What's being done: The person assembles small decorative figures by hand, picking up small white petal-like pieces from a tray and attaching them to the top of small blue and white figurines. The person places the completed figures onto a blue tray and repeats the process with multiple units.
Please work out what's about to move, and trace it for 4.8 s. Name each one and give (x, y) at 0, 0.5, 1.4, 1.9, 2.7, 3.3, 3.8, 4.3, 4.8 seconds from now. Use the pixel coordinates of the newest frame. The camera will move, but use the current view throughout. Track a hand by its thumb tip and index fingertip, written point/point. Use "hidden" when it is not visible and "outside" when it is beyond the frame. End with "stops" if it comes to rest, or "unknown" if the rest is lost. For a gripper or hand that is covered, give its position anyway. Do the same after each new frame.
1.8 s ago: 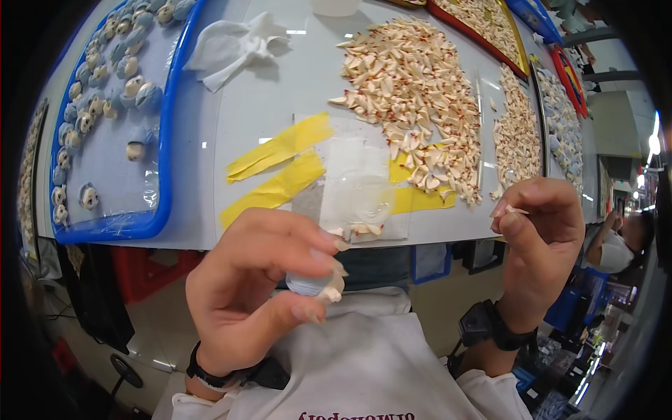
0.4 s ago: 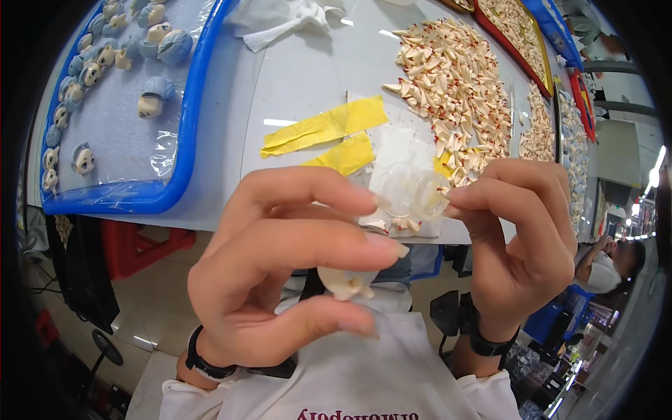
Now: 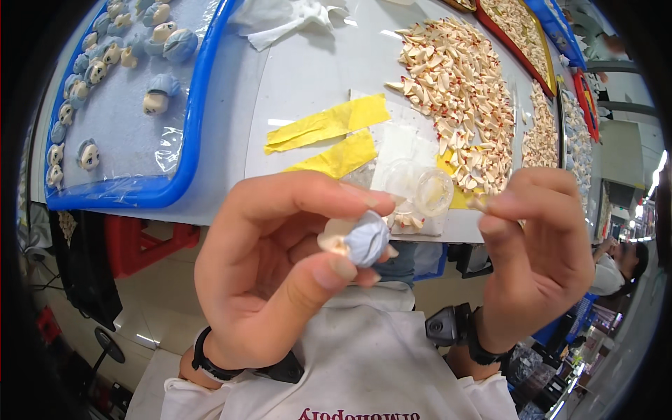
blue and white figurine head: (357, 239) (376, 267) (383, 278) (372, 245) (352, 239) (326, 258) (342, 262) (331, 267) (361, 277)
small white petal piece with red tip: (478, 203) (427, 294) (401, 284) (399, 250) hidden hidden hidden hidden hidden
small white petal piece with red tip: hidden hidden hidden hidden (558, 191) (518, 202) (507, 195) (497, 184) (434, 185)
left hand: (364, 281)/(337, 184) (392, 317)/(366, 228) (403, 330)/(384, 242) (392, 304)/(335, 189) (387, 322)/(335, 193) (363, 307)/(330, 229) (364, 294)/(342, 239) (359, 307)/(341, 247) (374, 317)/(369, 253)
right hand: (470, 219)/(494, 208) (435, 292)/(463, 287) (432, 278)/(449, 272) (540, 189)/(543, 178) (566, 194)/(571, 182) (540, 193)/(541, 173) (525, 220)/(535, 205) (498, 190)/(518, 172) (438, 183)/(449, 165)

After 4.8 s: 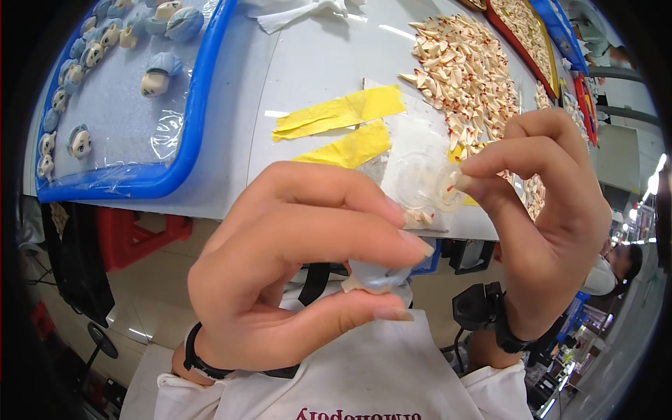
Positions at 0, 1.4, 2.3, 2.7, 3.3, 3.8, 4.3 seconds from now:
blue and white figurine head: (80, 142) (80, 142) (121, 141) (143, 170) (225, 249) (370, 253) (389, 273)
small white petal piece with red tip: hidden hidden hidden hidden (566, 170) (507, 193) (459, 186)
left hand: (387, 316)/(391, 250) (95, 108)/(95, 58) (121, 151)/(119, 122) (100, 153)/(89, 121) (260, 285)/(222, 229) (397, 296)/(368, 214) (399, 331)/(400, 241)
right hand: (457, 179)/(473, 162) (583, 211)/(587, 198) (544, 181)/(551, 180) (547, 180)/(552, 175) (569, 177)/(568, 170) (515, 203)/(529, 189) (487, 193)/(495, 175)

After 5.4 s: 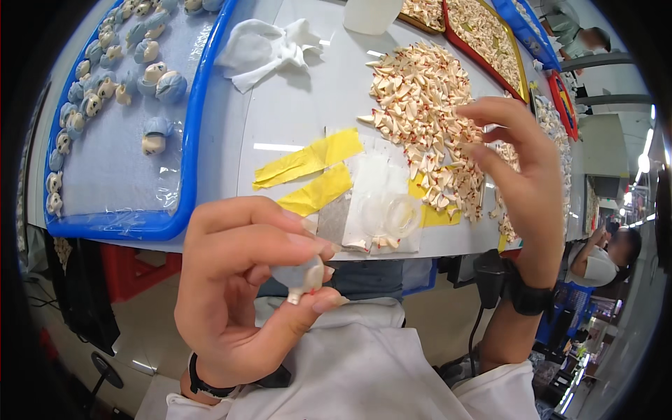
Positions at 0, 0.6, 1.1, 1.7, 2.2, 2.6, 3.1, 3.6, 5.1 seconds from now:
blue and white figurine head: (299, 275) (278, 271) (306, 278) (325, 295) (340, 294) (342, 285) (356, 304) (403, 283) (556, 196)
blue and white figurine head: (155, 136) (155, 136) (155, 136) (155, 136) (155, 136) (155, 136) (155, 136) (155, 136) (117, 158)
small white petal piece with red tip: hidden (492, 132) (495, 227) (474, 215) (452, 212) (416, 218) (376, 302) hidden hidden
left hand: (341, 304)/(292, 244) (328, 305)/(278, 243) (344, 330)/(322, 308) (346, 331)/(321, 273) (357, 331)/(335, 270) (364, 337)/(337, 258) (376, 364)/(346, 274) (403, 317)/(399, 284) (115, 178)/(109, 143)
right hand: (480, 150)/(472, 114) (506, 138)/(503, 125) (487, 246)/(494, 213) (469, 228)/(486, 199) (452, 216)/(470, 205) (443, 215)/(445, 214) (398, 288)/(398, 299) (396, 333)/(407, 251) (560, 220)/(564, 200)

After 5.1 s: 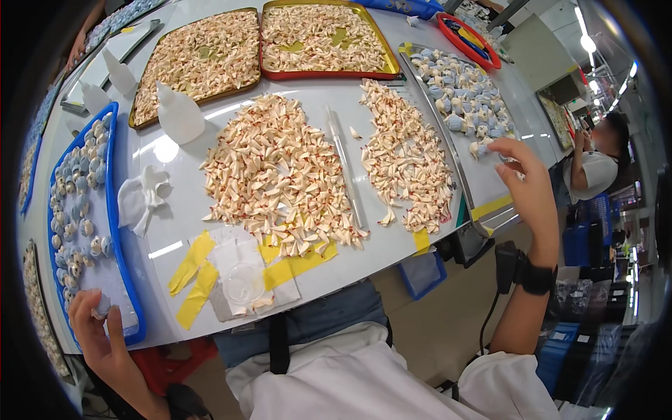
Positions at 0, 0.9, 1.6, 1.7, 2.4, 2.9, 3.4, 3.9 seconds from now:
blue and white figurine head: (479, 149) (471, 167) stops
blue and white figurine head: (101, 308) (116, 302) (116, 298) stops
blue and white figurine head: hidden hidden hidden hidden (512, 162) (512, 167) (525, 176) (525, 176)
left hand: (108, 313)/(96, 296) (118, 309)/(110, 293) (119, 308)/(110, 292) (118, 306)/(111, 290) (117, 307)/(110, 290) (114, 304)/(108, 287) (119, 297)/(110, 284) (116, 297)/(111, 285)
right hand: (502, 168)/(495, 145) (494, 156)/(498, 152) (500, 150)/(502, 146) (498, 141)/(500, 135) (509, 169)/(511, 164) (523, 170)/(524, 169) (516, 152)/(518, 151) (517, 155)/(518, 154)

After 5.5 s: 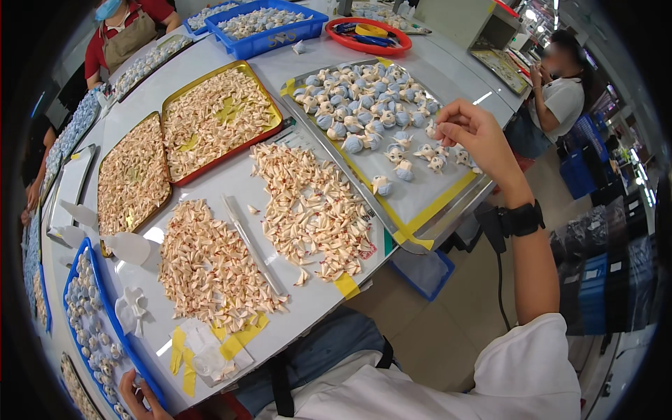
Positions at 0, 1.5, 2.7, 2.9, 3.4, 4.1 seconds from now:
blue and white figurine head: hidden (478, 167) (452, 188) stops
right hand: (444, 127)/(440, 124) (483, 169)/(482, 166) (448, 133)/(450, 134) (392, 145)/(393, 142) (396, 143)/(399, 139) (373, 114)/(373, 110)

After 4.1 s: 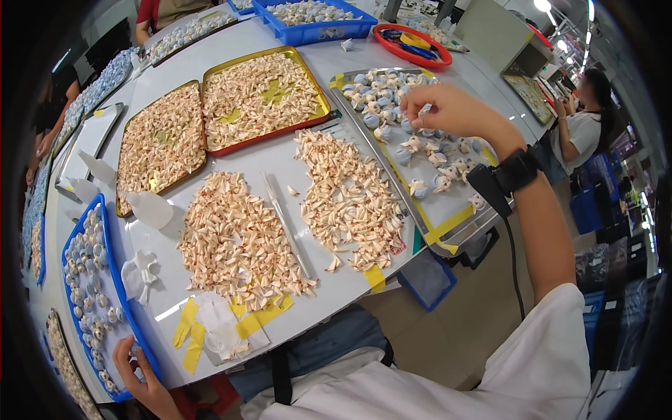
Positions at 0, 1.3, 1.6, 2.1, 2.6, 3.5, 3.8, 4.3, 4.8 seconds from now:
right hand: (415, 122)/(415, 118) (470, 138)/(471, 140) (479, 140)/(479, 141) (479, 137)/(481, 140) (475, 130)/(476, 134) (444, 112)/(446, 113) (438, 115)/(441, 116) (425, 115)/(428, 118) (401, 117)/(403, 116)

